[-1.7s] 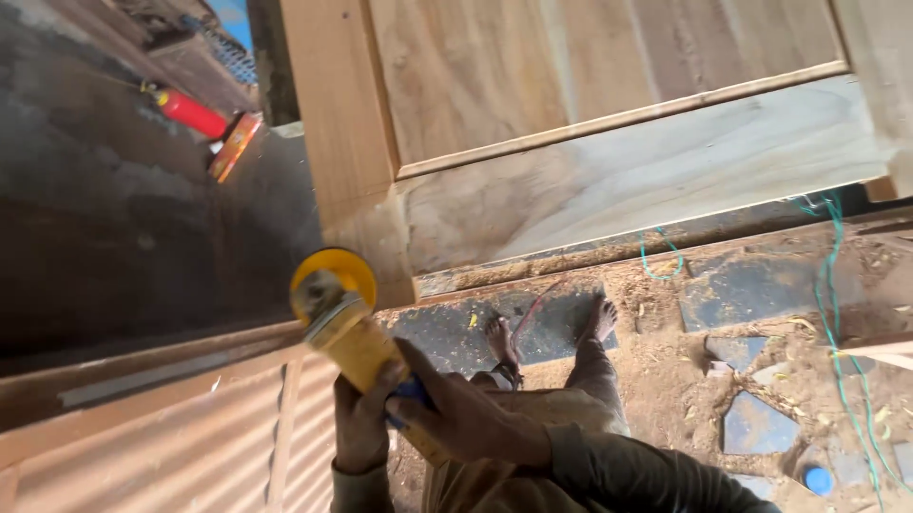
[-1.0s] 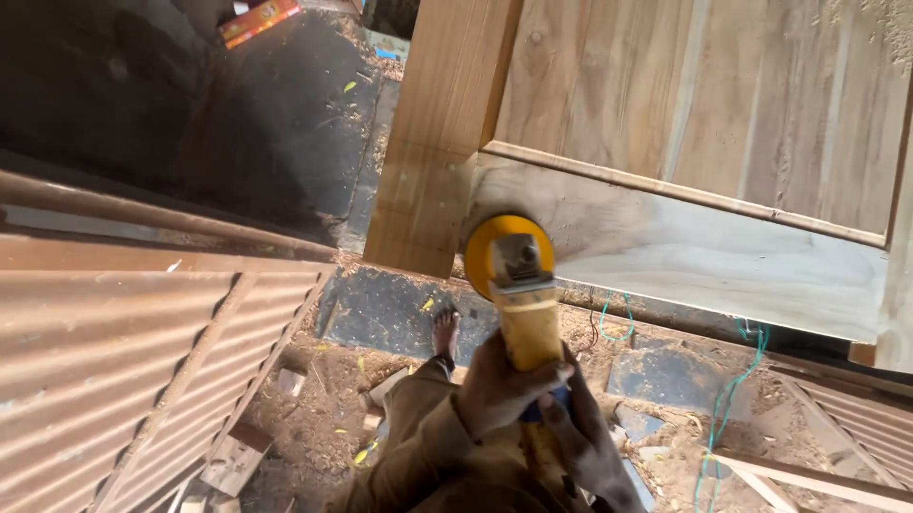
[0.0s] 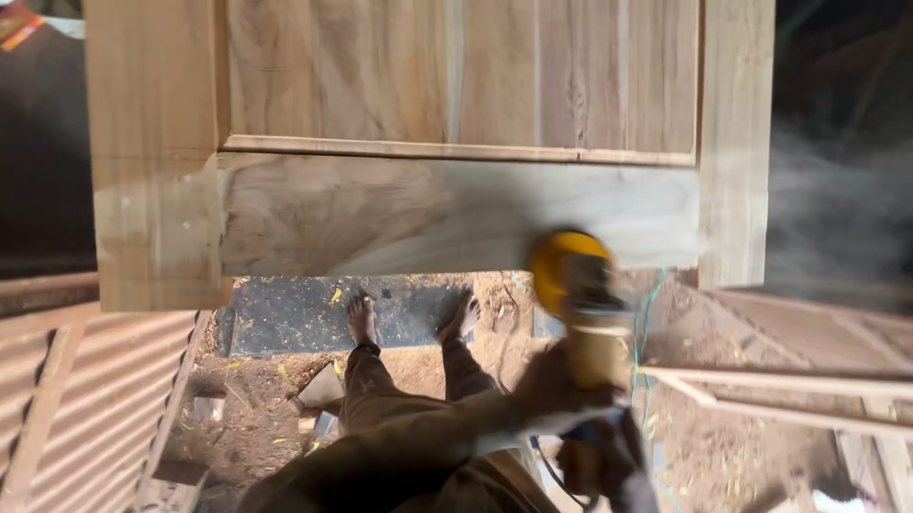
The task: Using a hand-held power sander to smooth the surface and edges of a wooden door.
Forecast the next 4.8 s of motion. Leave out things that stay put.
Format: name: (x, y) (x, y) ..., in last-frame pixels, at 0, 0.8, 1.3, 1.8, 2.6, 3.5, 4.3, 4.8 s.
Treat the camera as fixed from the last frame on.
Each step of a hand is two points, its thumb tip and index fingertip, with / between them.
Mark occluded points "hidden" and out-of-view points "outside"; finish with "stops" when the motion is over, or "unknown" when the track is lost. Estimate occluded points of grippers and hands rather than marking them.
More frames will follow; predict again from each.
yellow hand-held power sander: (595, 346) (325, 315) (395, 321) (614, 321) (433, 298) (569, 294) (724, 306) (674, 294)
left hand: (623, 403)/(613, 379) (358, 362)/(363, 346) (421, 364)/(422, 350) (660, 367)/(644, 347) (467, 341)/(469, 323) (604, 339)/(598, 331) (774, 363)/(752, 334) (693, 336)/(674, 320)
right hand: (594, 418)/(581, 397) (393, 375)/(393, 334) (440, 423)/(445, 377) (639, 400)/(625, 383) (473, 351)/(468, 322) (581, 366)/(579, 325) (704, 367)/(700, 339) (684, 356)/(682, 321)

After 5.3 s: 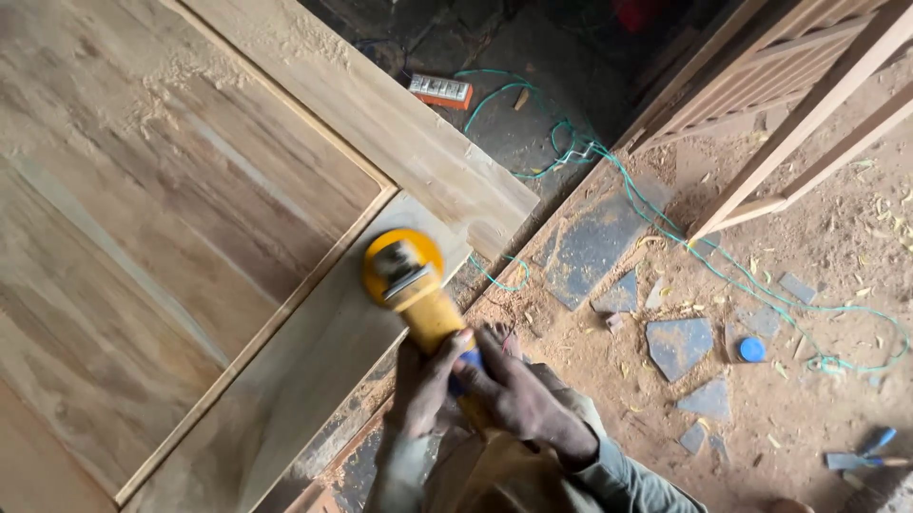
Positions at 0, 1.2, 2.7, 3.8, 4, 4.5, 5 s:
yellow hand-held power sander: (428, 313) (453, 325) (465, 252) outside (225, 490) (412, 302) (597, 230)
left hand: (463, 329)/(462, 321) (485, 359)/(480, 349) (484, 281)/(479, 276) outside (248, 496)/(260, 480) (431, 325)/(433, 316) (619, 268)/(602, 251)
right hand: (462, 365)/(466, 322) (485, 387)/(471, 368) (507, 299)/(499, 292) outside outside/(273, 477) (487, 344)/(469, 316) (614, 289)/(597, 272)

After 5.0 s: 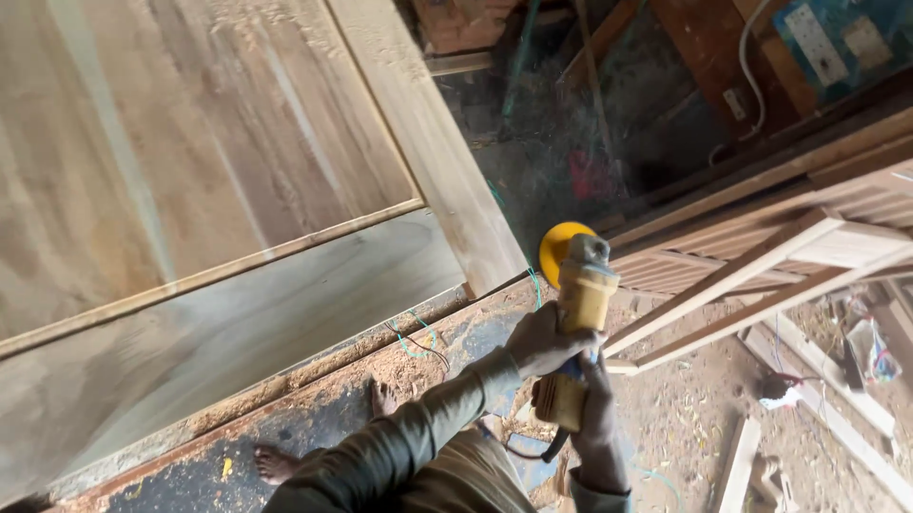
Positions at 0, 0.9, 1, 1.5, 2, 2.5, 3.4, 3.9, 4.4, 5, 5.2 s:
yellow hand-held power sander: (583, 306) (466, 299) (478, 321) (497, 281) (484, 282) (552, 346) (461, 347) (439, 305) (493, 374) (432, 344) (401, 364)
left hand: (595, 338)/(577, 325) (480, 323)/(477, 321) (490, 343)/(485, 341) (498, 312)/(496, 306) (499, 307)/(494, 304) (554, 373)/(546, 364) (476, 373)/(472, 360) (452, 346)/(449, 339) (493, 411)/(488, 396) (445, 372)/(439, 357) (414, 399)/(405, 380)
right hand: (581, 355)/(567, 340) (456, 346)/(462, 330) (464, 368)/(468, 351) (481, 326)/(490, 315) (470, 331)/(480, 320) (523, 379)/(519, 367) (447, 413)/(452, 398) (425, 360)/(439, 339) (473, 430)/(477, 409) (440, 391)/(436, 368) (413, 420)/(408, 399)

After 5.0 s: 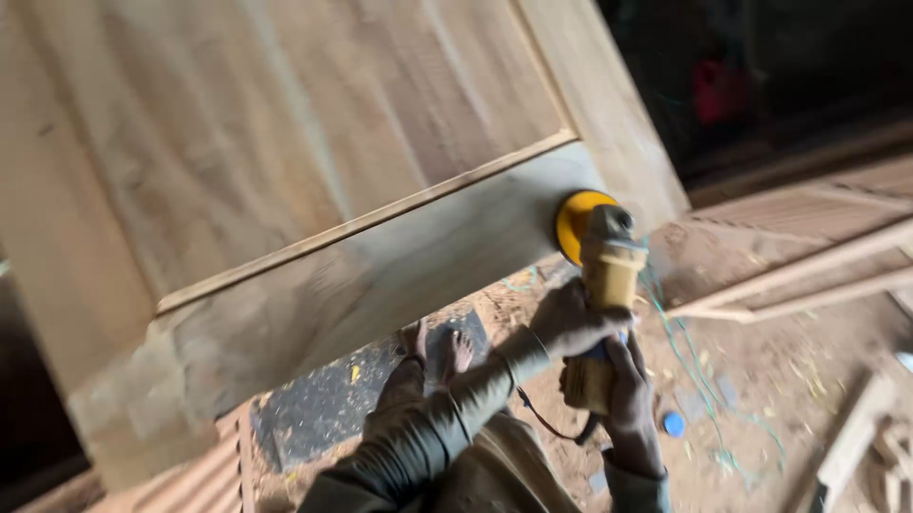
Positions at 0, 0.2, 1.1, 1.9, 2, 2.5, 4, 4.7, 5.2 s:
yellow hand-held power sander: (606, 285) (573, 304) outside outside (210, 489) outside (202, 419) (116, 417) outside
left hand: (631, 315)/(612, 299) (601, 340)/(578, 319) outside outside (242, 493)/(241, 479) outside/(278, 511) (210, 428)/(217, 412) (155, 416)/(173, 402) outside/(224, 512)
right hand: (616, 332)/(604, 309) (588, 359)/(574, 337) outside outside/(277, 495) (294, 495)/(278, 463) (336, 504)/(312, 481) (264, 414)/(260, 393) (202, 431)/(204, 415) (290, 506)/(270, 489)

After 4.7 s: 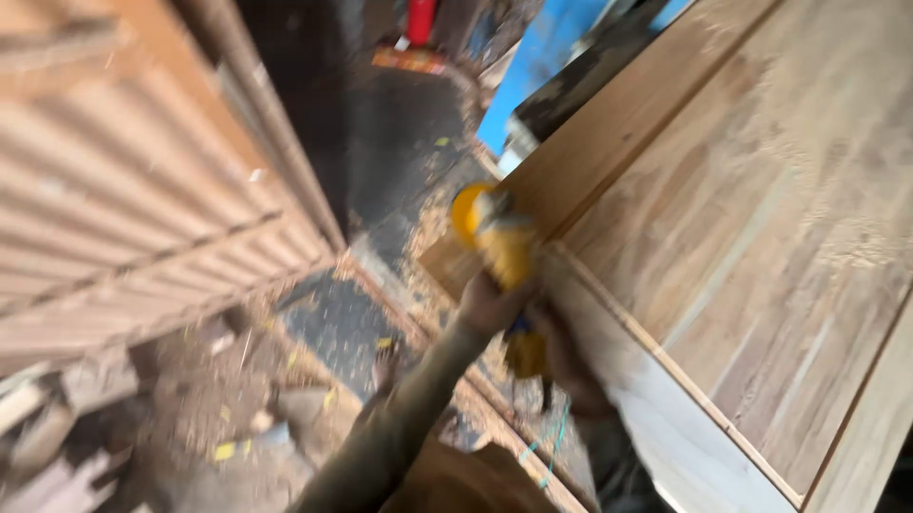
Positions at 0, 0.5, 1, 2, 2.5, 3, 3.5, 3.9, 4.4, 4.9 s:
yellow hand-held power sander: (505, 256) (446, 367) (492, 336) (518, 368) (475, 363) (472, 383) (500, 328) (530, 250) (486, 360) (717, 485)
left hand: (531, 289)/(520, 288) (486, 384)/(477, 367) (519, 368)/(499, 346) (543, 393)/(520, 366) (515, 387)/(490, 360) (518, 403)/(503, 375) (533, 345)/(529, 332) (545, 280)/(539, 277) (504, 395)/(495, 383) outside/(674, 509)
right hand: (522, 322)/(507, 309) (481, 412)/(470, 383) (516, 384)/(506, 358) (544, 413)/(531, 394) (520, 408)/(510, 385) (511, 433)/(506, 408) (519, 382)/(518, 357) (533, 308)/(519, 294) (508, 456)/(518, 399) outside/(669, 500)

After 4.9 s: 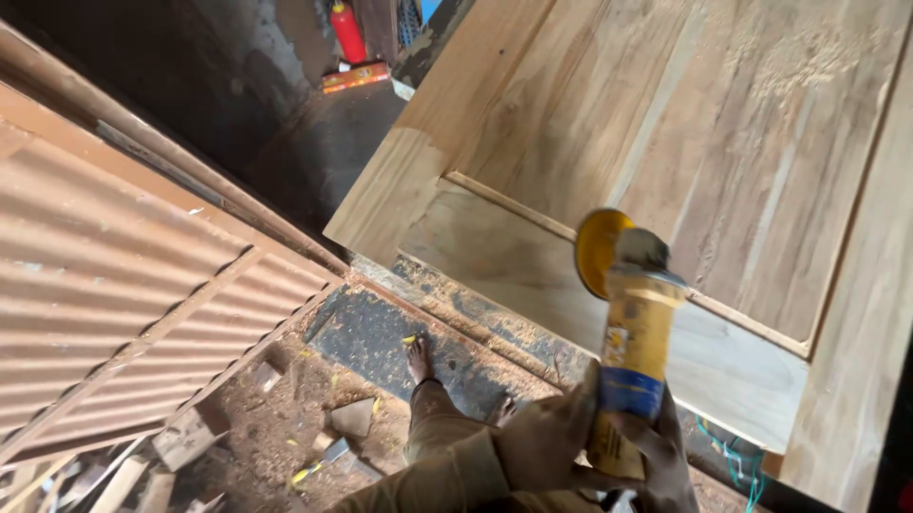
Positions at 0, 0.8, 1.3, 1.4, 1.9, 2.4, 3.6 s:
yellow hand-held power sander: (636, 335) (465, 285) (432, 220) (428, 234) (390, 299) (427, 329) (741, 432)
left hand: (613, 488)/(584, 366) (493, 324)/(496, 309) (455, 229)/(448, 234) (452, 233)/(443, 237) (430, 310)/(422, 314) (470, 347)/(463, 342) (480, 266)/(446, 218)
right hand: (612, 422)/(614, 370) (484, 365)/(491, 306) (452, 299)/(451, 253) (451, 306)/(449, 260) (419, 370)/(416, 320) (462, 416)/(450, 339) outside/(663, 501)

